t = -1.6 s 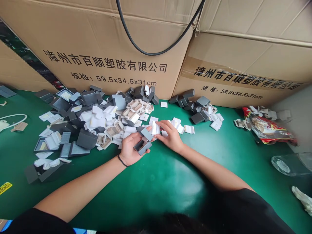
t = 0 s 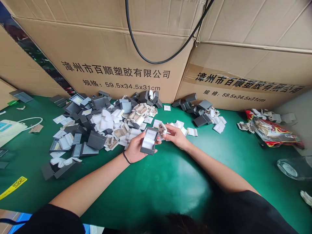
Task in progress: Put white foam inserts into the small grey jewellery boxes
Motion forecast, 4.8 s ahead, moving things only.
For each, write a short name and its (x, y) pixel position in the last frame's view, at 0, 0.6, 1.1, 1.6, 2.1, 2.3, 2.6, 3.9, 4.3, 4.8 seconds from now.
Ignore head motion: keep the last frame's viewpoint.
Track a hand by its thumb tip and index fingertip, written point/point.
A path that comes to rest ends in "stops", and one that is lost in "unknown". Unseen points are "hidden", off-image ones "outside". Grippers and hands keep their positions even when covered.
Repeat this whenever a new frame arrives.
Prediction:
small grey hinged jewellery box: (150, 141) (160, 140) (152, 141) stops
white folded foam insert: (162, 129) (170, 122) (167, 124) (170, 126) (168, 130) (168, 129) (168, 131) (166, 129) (167, 129) (167, 127)
left hand: (147, 132)/(157, 132) (157, 147)/(157, 130) (159, 129)/(162, 124) (166, 129)/(168, 126) (165, 129)/(167, 128) (165, 130)/(167, 128) (163, 129)/(166, 129) (166, 136)/(171, 122) (166, 133)/(172, 121) (163, 130)/(170, 121)
right hand: (163, 136)/(159, 128) (170, 125)/(168, 120) (170, 127)/(164, 126) (170, 129)/(165, 127) (169, 132)/(164, 130) (169, 131)/(162, 129) (169, 132)/(162, 131) (171, 130)/(163, 125) (173, 128)/(164, 127) (172, 128)/(163, 125)

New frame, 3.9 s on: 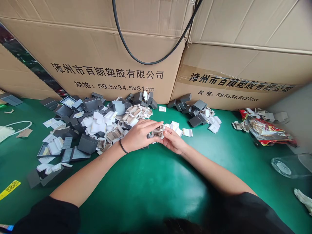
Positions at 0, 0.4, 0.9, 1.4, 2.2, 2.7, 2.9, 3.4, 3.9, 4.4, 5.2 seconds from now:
small grey hinged jewellery box: (150, 136) (150, 136) (150, 136) (150, 136) (150, 136) (150, 136) (150, 136) (150, 136) (150, 136) (143, 141) (149, 143)
left hand: (160, 138)/(164, 124) (159, 135)/(165, 123) (156, 132)/(163, 123) (154, 131)/(158, 129) (155, 130)/(159, 129) (155, 129)/(159, 127) (153, 129)/(158, 128) (154, 128)/(159, 125) (152, 127)/(163, 125) (141, 147)/(144, 133) (144, 146)/(149, 135)

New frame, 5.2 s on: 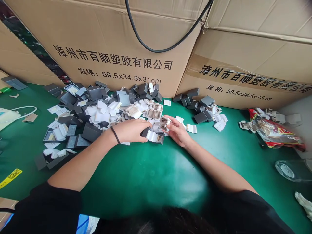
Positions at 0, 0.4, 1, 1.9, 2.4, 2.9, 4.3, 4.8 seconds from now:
white folded foam insert: (165, 125) (165, 125) (168, 118) (157, 129) (156, 133) (157, 132) (155, 133) (155, 135)
left hand: (147, 139)/(152, 128) (149, 143)/(152, 136) (150, 134)/(152, 130) (148, 135)/(150, 132) (148, 136)/(149, 134) (148, 136)/(150, 133) stops
right hand: (167, 125)/(165, 117) (168, 125)/(164, 117) (171, 120)/(170, 110) (157, 136)/(156, 123) (157, 139)/(154, 128) (157, 140)/(154, 127) (154, 139)/(153, 129) (154, 140)/(152, 134)

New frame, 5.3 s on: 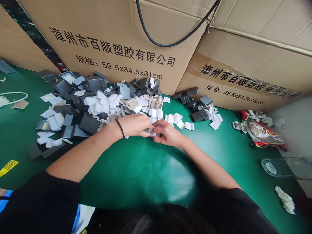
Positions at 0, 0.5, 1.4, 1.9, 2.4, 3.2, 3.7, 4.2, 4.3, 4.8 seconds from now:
small grey hinged jewellery box: (152, 133) (149, 131) (149, 131) (151, 132) (160, 134) (163, 132) (163, 131) (158, 128) (157, 127) (164, 130)
white folded foam insert: (153, 133) (153, 134) (152, 135) (152, 134) (160, 136) (163, 133) (162, 132) (158, 129) (158, 128) (164, 132)
left hand: (147, 133)/(148, 132) (146, 133)/(146, 134) (145, 135)/(151, 126) (147, 135)/(153, 126) (157, 135)/(164, 124) (161, 125)/(164, 120) (161, 124)/(163, 119) (159, 121)/(157, 115) (159, 120)/(157, 114) (165, 125)/(162, 117)
right hand: (155, 137)/(151, 136) (153, 137)/(153, 136) (151, 139)/(151, 138) (155, 143)/(150, 137) (160, 131)/(162, 124) (168, 129)/(166, 128) (168, 127)/(163, 125) (172, 128)/(165, 122) (171, 125)/(168, 121) (166, 129)/(169, 132)

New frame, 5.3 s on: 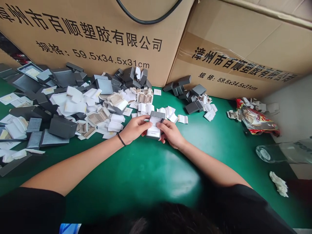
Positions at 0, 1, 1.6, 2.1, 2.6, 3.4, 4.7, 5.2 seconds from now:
small grey hinged jewellery box: (155, 125) (159, 128) (159, 121) (161, 126) (158, 120) (216, 88) (197, 84) (197, 84)
left hand: (154, 124)/(154, 119) (155, 125)/(159, 122) (153, 129)/(157, 114) (152, 131)/(161, 119) (150, 127)/(156, 113) (207, 92)/(220, 85) unknown
right hand: (156, 124)/(158, 128) (160, 122)/(161, 123) (159, 125)/(161, 123) (159, 130)/(160, 128) (154, 128)/(155, 117) (214, 101)/(212, 97) unknown

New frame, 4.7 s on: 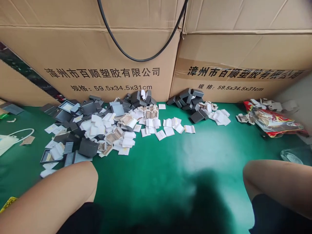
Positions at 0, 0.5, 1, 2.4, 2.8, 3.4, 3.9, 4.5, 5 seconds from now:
small grey hinged jewellery box: (117, 109) (117, 109) (117, 109) (124, 124) (137, 127) (141, 127) (142, 150) (153, 164) (159, 134)
white foam insert: hidden hidden hidden hidden hidden hidden hidden (156, 143) (168, 128)

